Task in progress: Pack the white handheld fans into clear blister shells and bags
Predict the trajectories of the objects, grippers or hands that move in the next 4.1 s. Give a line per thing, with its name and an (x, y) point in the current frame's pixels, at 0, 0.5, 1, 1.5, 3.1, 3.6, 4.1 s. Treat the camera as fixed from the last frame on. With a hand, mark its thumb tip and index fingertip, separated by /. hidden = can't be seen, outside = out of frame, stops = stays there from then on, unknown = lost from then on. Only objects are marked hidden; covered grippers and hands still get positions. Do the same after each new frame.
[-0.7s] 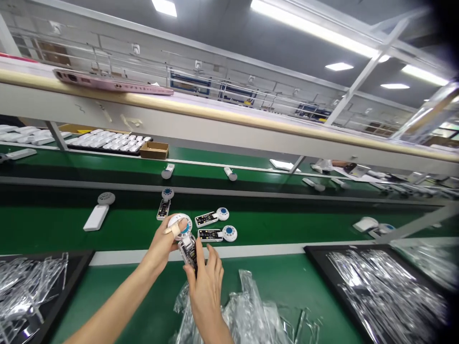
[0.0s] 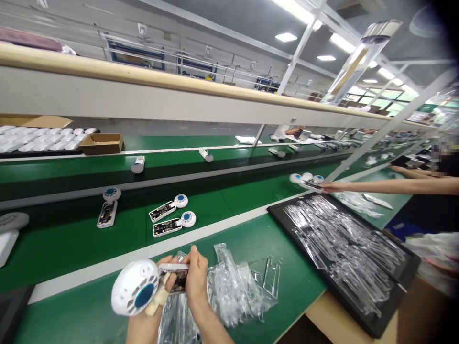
white handheld fan: (151, 284) (114, 226) (94, 221) stops
white handheld fan: (169, 207) (169, 207) (157, 208) (154, 196) (176, 195) stops
white handheld fan: (174, 225) (174, 225) (174, 225) (174, 225) (174, 225) (68, 257) (39, 226)
clear plastic shell: (174, 278) (114, 243) (56, 256) outside stops
clear plastic shell: (272, 277) (272, 277) (273, 263) (223, 223) hidden hidden hidden
clear plastic shell: hidden hidden (255, 285) hidden (256, 273) (227, 266) (187, 257)
left hand: (177, 273)/(170, 257) (131, 220)/(123, 221) (167, 210)/(165, 201) (165, 183)/(155, 177) (148, 206)/(140, 202) (68, 273)/(88, 248) (103, 205)/(89, 196)
right hand: (196, 241)/(184, 265) (260, 262)/(257, 259) (274, 258)/(274, 254) (226, 231)/(225, 218) (268, 295)/(254, 292) unknown

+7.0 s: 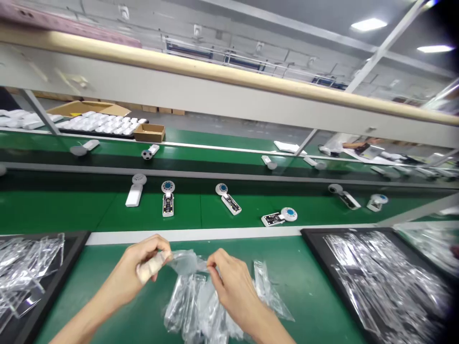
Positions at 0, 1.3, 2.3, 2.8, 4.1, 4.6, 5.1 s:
bunch of clear plastic bags: (185, 262) (135, 313) (146, 299) (150, 294) (207, 326) (194, 326) (180, 325)
clear plastic bag: (269, 290) (269, 290) (269, 290) (269, 290) hidden (239, 301) (267, 307)
left hand: (171, 250)/(168, 260) (155, 271)/(154, 273) unknown
right hand: (214, 264)/(208, 270) (233, 271)/(232, 278) (205, 306)/(201, 310) (236, 264)/(232, 269) (256, 279)/(244, 273) (242, 288)/(247, 276) (272, 282)/(261, 281)

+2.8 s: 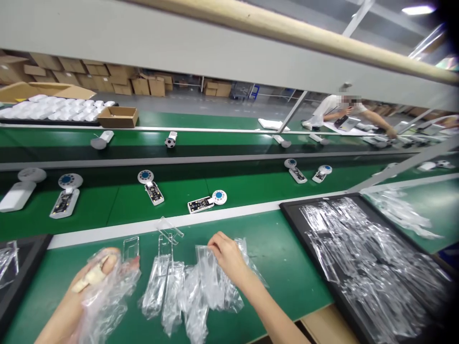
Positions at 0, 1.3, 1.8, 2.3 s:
bunch of clear plastic bags: (109, 294) (166, 319) (150, 322) (133, 325)
clear plastic bag: (247, 260) hidden (220, 277) (241, 281)
left hand: (119, 252)/(122, 251) (179, 290)/(186, 248) unknown
right hand: (213, 246)/(208, 251) (219, 264)/(206, 259) (222, 265)/(228, 253) (246, 258)/(236, 259)

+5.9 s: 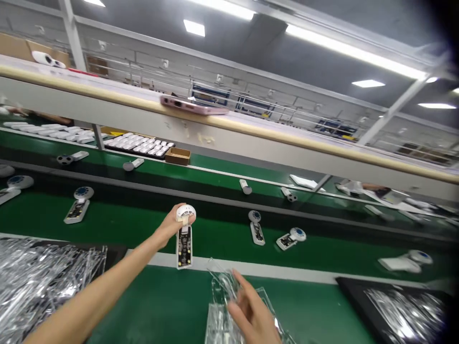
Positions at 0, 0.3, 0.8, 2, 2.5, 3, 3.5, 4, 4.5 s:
white handheld fan: (185, 234) (232, 264) (242, 271) (186, 217) stops
white handheld fan: (291, 239) (291, 239) (291, 239) (291, 239) (291, 239) (271, 241) (303, 250) (300, 265) (254, 233)
clear plastic shell: hidden (237, 281) (254, 290) (186, 223) stops
clear plastic shell: hidden hidden hidden (231, 260) (251, 262) (278, 264) (319, 267) (346, 280) (270, 246)
left hand: (194, 216)/(188, 207) (231, 242)/(222, 238) (241, 262)/(237, 259) (206, 208)/(199, 206) (262, 224)/(253, 218) (274, 238)/(266, 226) (289, 239)/(269, 227) (289, 265)/(273, 250) (243, 231)/(236, 233)

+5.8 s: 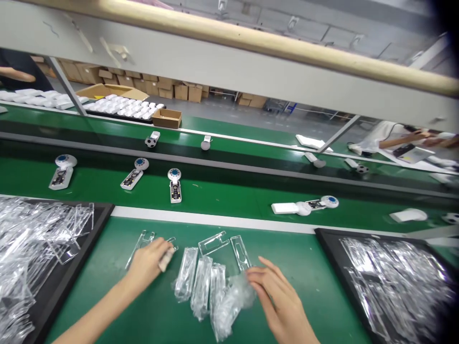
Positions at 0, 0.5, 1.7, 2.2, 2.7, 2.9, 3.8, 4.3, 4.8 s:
bunch of clear plastic bags: (186, 274) (185, 276) (144, 276) (151, 323) (198, 325) (209, 313) (222, 300) (202, 302) (130, 295)
clear plastic bag: (202, 287) (201, 286) (184, 270) hidden hidden hidden hidden hidden hidden
clear plastic bag: hidden hidden hidden (233, 306) (233, 306) (236, 302) (232, 315) (235, 298) (211, 273)
left hand: (168, 245)/(170, 245) (186, 249)/(190, 252) (131, 270)/(144, 279) (179, 312)/(186, 288) (219, 313)/(211, 304) (226, 293)/(219, 281) (235, 277)/(232, 276) (219, 267)/(215, 265) (159, 263)/(169, 244)
right hand: (260, 280)/(252, 282) (209, 265)/(202, 257) (208, 273)/(196, 279) (186, 280)/(179, 285) (236, 265)/(221, 264) (242, 311)/(246, 291) (254, 300)/(246, 297) (269, 292)/(261, 296) (223, 258)/(212, 264)

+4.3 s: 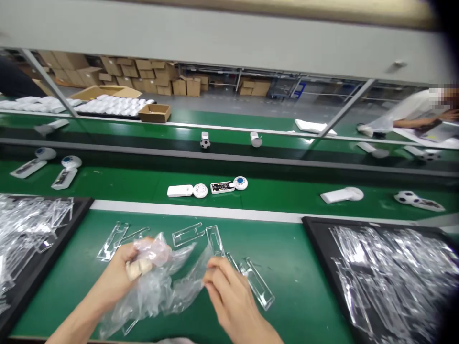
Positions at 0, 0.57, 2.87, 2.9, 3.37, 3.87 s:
white handheld fan: (187, 191) (187, 191) (136, 189) (135, 187) (128, 195) (140, 191)
clear plastic shell: hidden hidden hidden hidden (145, 193) (118, 200)
bunch of clear plastic bags: (143, 285) (51, 277) hidden hidden hidden hidden
clear plastic bag: (191, 284) (164, 259) hidden hidden hidden hidden
left hand: (161, 252)/(164, 250) (84, 245)/(110, 229) (138, 189)/(140, 177) (139, 187)/(142, 175) (87, 169)/(113, 168) (94, 182)/(127, 174)
right hand: (212, 276)/(204, 281) (163, 243)/(150, 248) unknown

